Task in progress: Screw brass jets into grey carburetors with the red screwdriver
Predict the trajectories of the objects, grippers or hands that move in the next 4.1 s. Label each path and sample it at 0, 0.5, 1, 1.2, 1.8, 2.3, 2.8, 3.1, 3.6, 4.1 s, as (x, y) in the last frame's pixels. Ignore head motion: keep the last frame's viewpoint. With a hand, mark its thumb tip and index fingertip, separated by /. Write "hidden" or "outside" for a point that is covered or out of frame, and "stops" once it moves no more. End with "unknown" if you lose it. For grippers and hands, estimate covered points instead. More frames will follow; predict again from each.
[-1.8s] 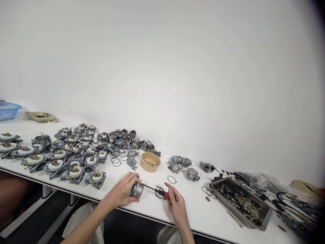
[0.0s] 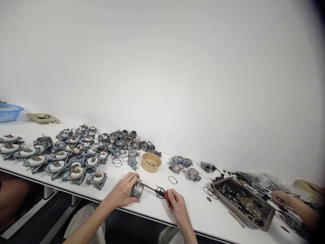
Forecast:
grey carburetor: (137, 190) (137, 191) (137, 190) (137, 190) (137, 190) (137, 189) (137, 189) (136, 185) (136, 183) (135, 182)
red-handled screwdriver: (161, 193) (163, 191) (163, 190) (163, 189) (163, 189) (162, 190) (162, 191) (165, 184) (157, 186) (157, 185)
left hand: (138, 202)/(140, 185) (139, 202)/(141, 184) (139, 201)/(141, 184) (139, 201)/(141, 184) (139, 203)/(142, 184) (138, 201)/(141, 184) (137, 200)/(140, 184) (138, 195)/(138, 178) (136, 193)/(138, 176) (136, 190)/(138, 172)
right hand: (168, 190)/(166, 199) (168, 194)/(167, 190) (171, 192)/(171, 189) (172, 193)/(173, 189) (171, 193)/(171, 188) (170, 192)/(168, 189) (169, 191)/(166, 191) (173, 189)/(172, 187) (163, 191)/(162, 186) (130, 189)/(137, 171)

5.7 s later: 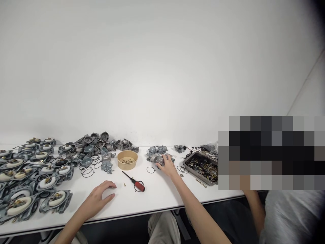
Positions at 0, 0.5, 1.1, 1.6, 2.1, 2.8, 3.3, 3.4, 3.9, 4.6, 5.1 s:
metal tray of small parts: (203, 167) (203, 167) (203, 167) (203, 167) (203, 169) (200, 173) (194, 175) (193, 175) (176, 178) (153, 177) (149, 177)
left hand: (114, 193)/(116, 188) (113, 193)/(116, 189) (112, 194)/(115, 189) (111, 195)/(114, 190) (111, 196)/(115, 190) (112, 195)/(115, 190) (113, 197)/(116, 192) (113, 197)/(116, 192) (112, 197)/(117, 190) (113, 197)/(120, 182) (113, 198)/(119, 185)
right hand: (158, 163)/(162, 155) (159, 165)/(161, 154) (157, 162)/(161, 152) (198, 174)/(200, 174) (194, 175)/(193, 174) (187, 179)/(184, 175) (180, 181)/(177, 177) (179, 182)/(176, 177) (161, 186)/(157, 181) (137, 188)/(134, 180) (164, 170)/(161, 170)

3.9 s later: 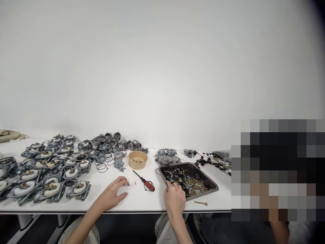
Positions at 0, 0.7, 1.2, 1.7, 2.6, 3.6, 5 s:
metal tray of small parts: (187, 180) (165, 177) (162, 176) stops
left hand: (125, 192)/(129, 187) (126, 192)/(132, 180) (126, 193)/(132, 182) (125, 194)/(131, 184) (122, 183)/(122, 175) (118, 182)/(120, 183) (117, 183)/(120, 183)
right hand: (171, 188)/(167, 182) (148, 187)/(145, 179) (174, 172)/(171, 172) (181, 177)/(177, 175) (131, 177)/(128, 178) (171, 177)/(168, 175) (170, 178)/(166, 178)

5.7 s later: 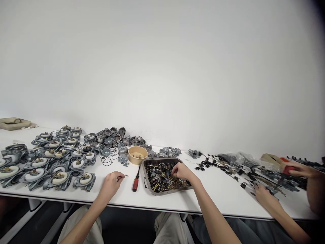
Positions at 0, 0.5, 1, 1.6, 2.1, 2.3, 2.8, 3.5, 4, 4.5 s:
small brass jet: hidden hidden (125, 173) (132, 177) (132, 177) (132, 177) (132, 177) hidden hidden hidden
left hand: (122, 177)/(124, 178) (122, 177)/(125, 178) (121, 177)/(123, 170) (123, 179)/(126, 174) (123, 179)/(126, 174) (123, 179)/(126, 175) (122, 179)/(126, 175) (126, 180)/(128, 176) stops
right hand: (177, 176)/(172, 176) (177, 177)/(173, 177) (130, 172)/(126, 173) (169, 171)/(165, 172) (170, 174)/(165, 173) (167, 173)/(164, 174) (167, 167)/(166, 168) (163, 169)/(162, 167) (172, 173)/(165, 172) (168, 171)/(166, 172)

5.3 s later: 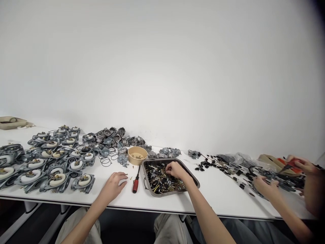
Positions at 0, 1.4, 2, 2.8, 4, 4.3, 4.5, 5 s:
right hand: (169, 172)/(166, 173) (145, 168)/(140, 169) (163, 161)/(161, 163) (165, 171)/(163, 172) (166, 169)/(164, 170) (166, 171)/(164, 171) (167, 171)/(165, 172) (170, 169)/(168, 170)

